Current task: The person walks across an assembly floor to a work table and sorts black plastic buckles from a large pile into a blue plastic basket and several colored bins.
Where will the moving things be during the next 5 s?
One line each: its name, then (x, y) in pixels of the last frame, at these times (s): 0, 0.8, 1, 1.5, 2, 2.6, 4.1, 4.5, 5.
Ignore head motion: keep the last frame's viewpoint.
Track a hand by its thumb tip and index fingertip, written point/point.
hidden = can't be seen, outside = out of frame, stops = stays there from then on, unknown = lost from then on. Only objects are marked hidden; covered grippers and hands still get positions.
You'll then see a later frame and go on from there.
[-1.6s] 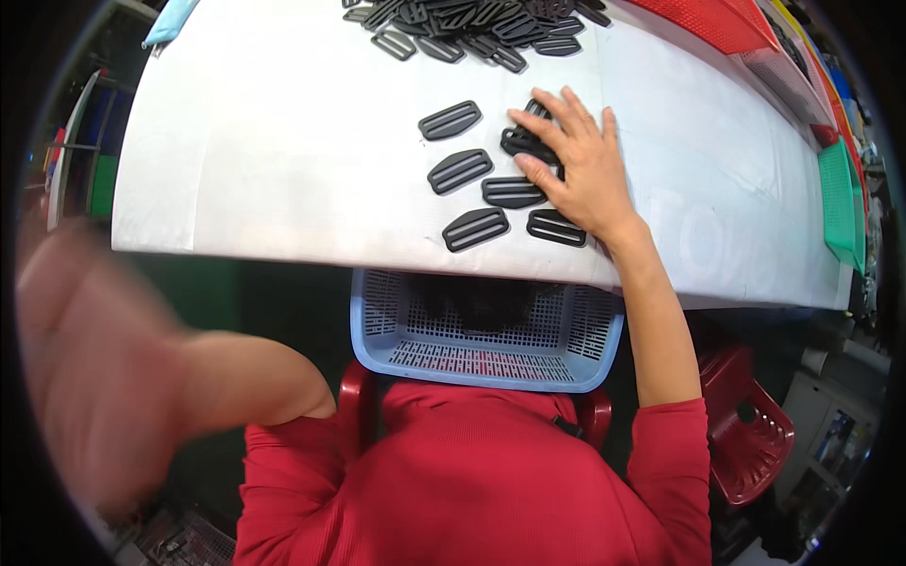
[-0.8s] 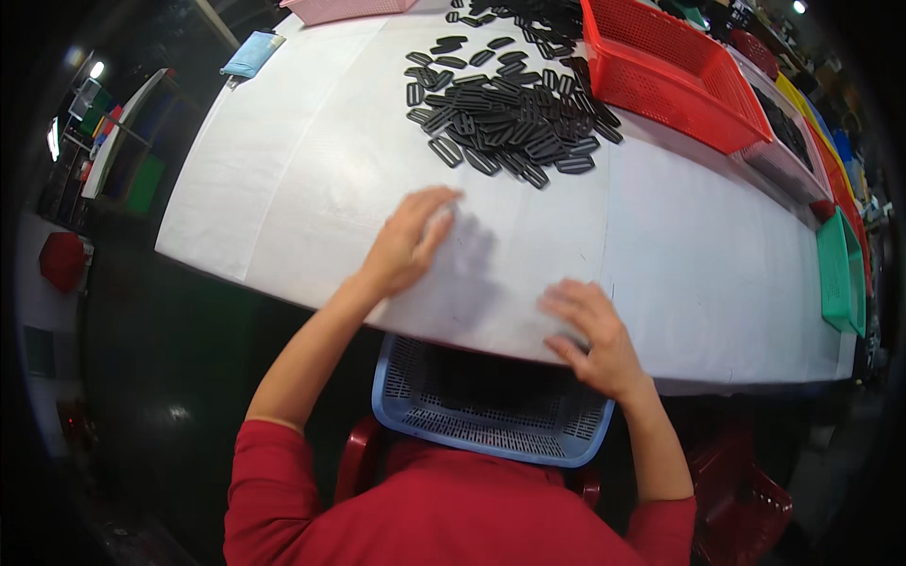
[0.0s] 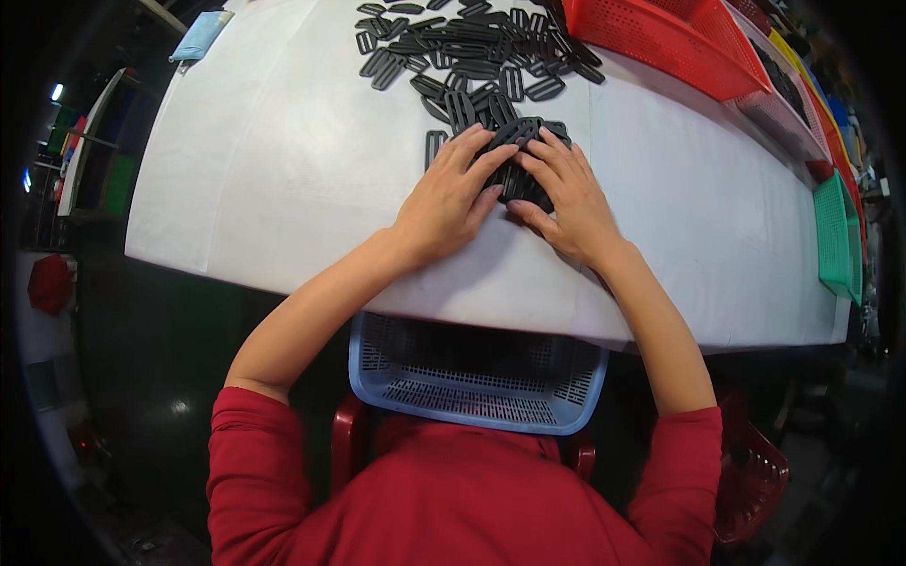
black plastic buckle: hidden (475, 202) (475, 202) (475, 202) (468, 200) (455, 222) (436, 226) stops
black plastic buckle: hidden (475, 242) (476, 237) (455, 277) stops
black plastic buckle: hidden (505, 265) (505, 265) (505, 265) (505, 265) (503, 249) (512, 248) stops
black plastic buckle: hidden hidden hidden hidden hidden hidden (614, 246) (626, 229) (627, 231)
black plastic buckle: hidden (581, 186) (581, 186) (581, 186) (581, 186) (581, 186) (581, 186) (581, 186) (589, 170)
left hand: (492, 186)/(509, 144) (467, 258)/(475, 225) (466, 257)/(475, 226) (435, 266)/(443, 249) (457, 210)/(459, 184) (443, 206)/(440, 193) (574, 262)/(579, 223) (556, 258)/(571, 233) (540, 240)/(542, 220)
right hand: (514, 205)/(522, 154) (532, 227)/(521, 202) (539, 224)/(523, 204) (539, 233)/(531, 213) (528, 214)/(531, 193) (511, 253)/(513, 234) (608, 257)/(614, 229) (614, 229)/(620, 199) (566, 189)/(580, 168)

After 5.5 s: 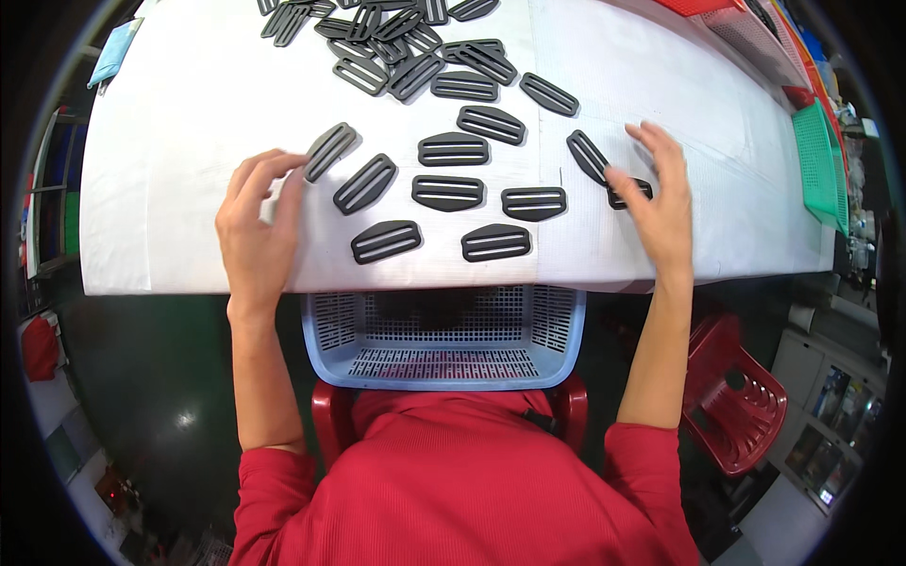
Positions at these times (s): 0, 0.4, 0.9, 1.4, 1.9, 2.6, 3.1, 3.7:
black plastic buckle: (386, 241) (386, 241) (411, 241) hidden hidden hidden hidden hidden
black plastic buckle: (447, 192) (447, 192) (459, 220) hidden hidden hidden hidden hidden
black plastic buckle: (495, 242) (495, 242) (475, 258) hidden hidden hidden hidden hidden
black plastic buckle: (589, 157) (570, 139) hidden hidden hidden hidden hidden hidden
black plastic buckle: (328, 151) (340, 136) hidden hidden hidden hidden hidden hidden
black plastic buckle: hidden hidden hidden hidden hidden (410, 184) (461, 254) (461, 254)
black plastic buckle: hidden hidden hidden hidden hidden (394, 44) (394, 44) (436, 47)
left hand: (299, 178)/(304, 158) (356, 176)/(339, 122) (446, 184)/(445, 122) (377, 233)/(388, 211) (379, 58)/(378, 30) (405, 205)/(417, 163) (388, 168)/(400, 129) (317, 168)/(303, 142)
right hand: (602, 170)/(619, 134) (529, 144)/(546, 93) (459, 174)/(470, 125) (462, 284)/(457, 253) (377, 107)/(394, 29) (456, 158)/(458, 108) (448, 130)/(436, 115) (442, 62)/(437, 46)

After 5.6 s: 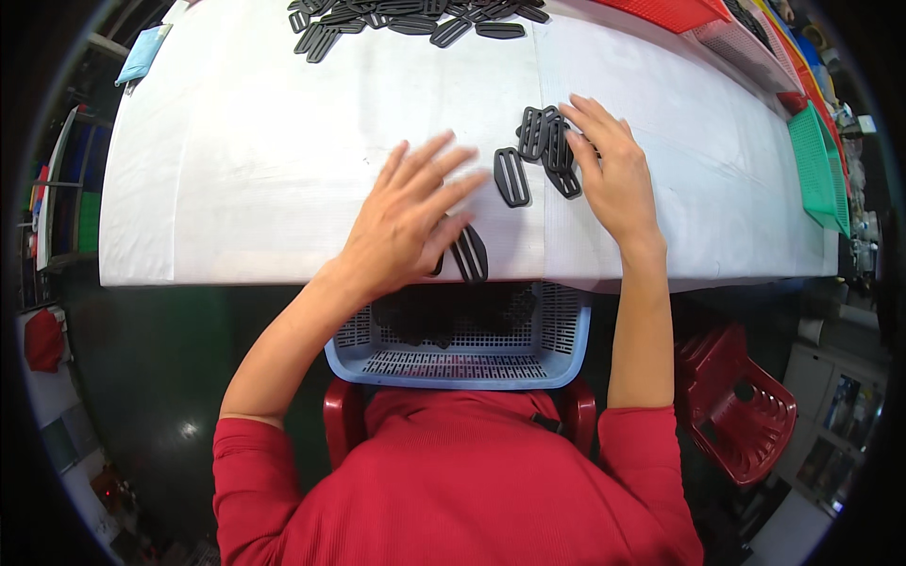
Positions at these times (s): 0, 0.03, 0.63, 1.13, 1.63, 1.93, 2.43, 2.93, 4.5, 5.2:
black plastic buckle: (511, 177) (511, 177) (511, 177) (511, 177) (504, 167) (493, 167) hidden hidden hidden hidden
black plastic buckle: hidden hidden (604, 140) (624, 115) (625, 111) (626, 117) hidden hidden hidden hidden
left hand: (461, 229)/(487, 185) (458, 215)/(481, 169) (529, 147)/(531, 111) (436, 123)/(446, 99) (484, 170)/(492, 154) (447, 107)/(438, 74) (451, 248)/(472, 200) (337, 101)/(344, 70) (450, 153)/(464, 112) (443, 219)/(445, 182)
right hand: (558, 138)/(551, 109) (565, 144)/(561, 114) (553, 165)/(555, 133) (611, 123)/(615, 101) (605, 153)/(605, 131) (602, 120)/(619, 90) (476, 241)/(483, 186) (545, 66)/(549, 40) (477, 124)/(472, 99) (569, 203)/(570, 179)

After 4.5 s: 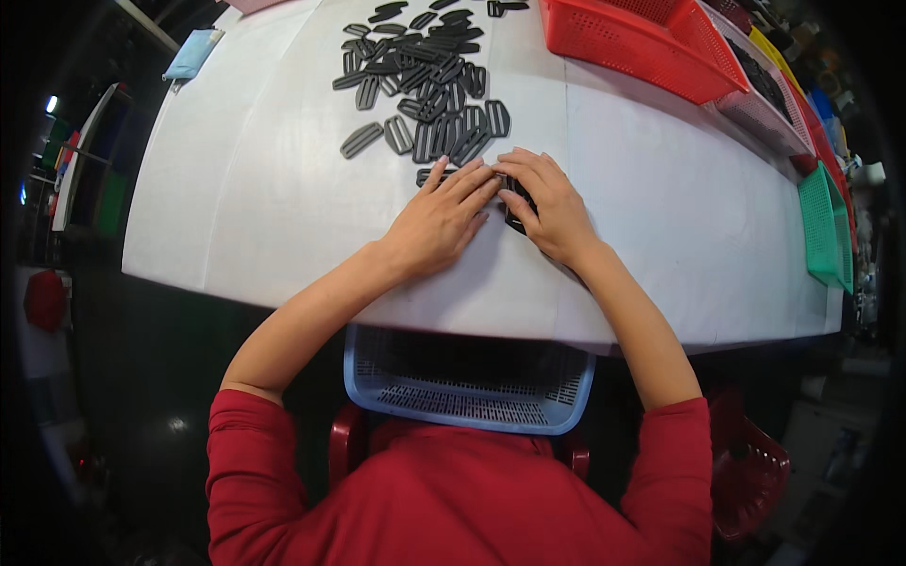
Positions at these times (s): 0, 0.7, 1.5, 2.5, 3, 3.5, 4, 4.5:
black plastic buckle: hidden (473, 255) (470, 282) (470, 282) (470, 282) (470, 282) hidden hidden
black plastic buckle: hidden (458, 210) (460, 210) (464, 234) (464, 234) (464, 234) hidden hidden
black plastic buckle: hidden (547, 215) (551, 215) (586, 206) (562, 220) (558, 218) hidden hidden
black plastic buckle: hidden (585, 250) hidden hidden (607, 208) (581, 213) hidden hidden
left hand: (480, 214)/(497, 177) (469, 276)/(474, 243) (451, 228)/(450, 201) (445, 207)/(446, 186) (443, 208)/(446, 186) (444, 211)/(445, 192) (459, 336)/(467, 323) (409, 126)/(397, 99)
right hand: (507, 190)/(504, 165) (582, 270)/(586, 249) (549, 226)/(553, 207) (579, 214)/(586, 192) (605, 215)/(617, 194) (553, 216)/(570, 186) (479, 342)/(468, 303) (481, 124)/(493, 92)

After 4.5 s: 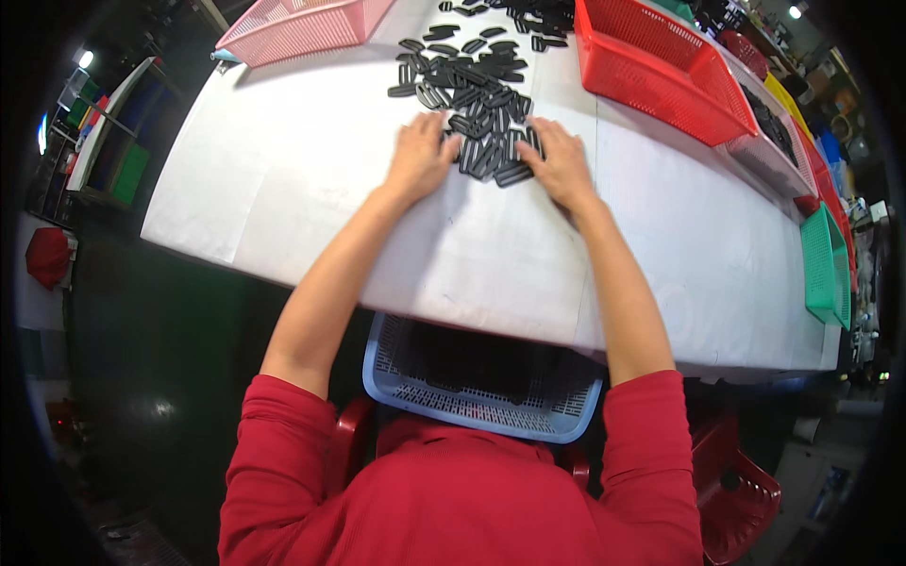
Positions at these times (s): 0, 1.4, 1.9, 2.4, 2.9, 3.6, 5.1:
black plastic buckle: hidden (505, 273) (474, 269) (442, 266) stops
black plastic buckle: hidden (524, 300) (521, 322) (557, 295) stops
black plastic buckle: hidden (500, 185) (500, 185) (500, 185) (482, 189) (473, 193) (473, 193)
left hand: (451, 142)/(442, 115) (474, 279)/(485, 261) (468, 252)/(472, 230) (460, 222)/(463, 206) (491, 204)/(492, 168) (479, 155)/(484, 132) (497, 189)/(513, 168)
right hand: (517, 147)/(528, 120) (557, 284)/(549, 253) (527, 343)/(526, 316) (584, 265)/(585, 250) (519, 209)/(524, 170) (546, 193)/(550, 171) (597, 282)/(606, 267)

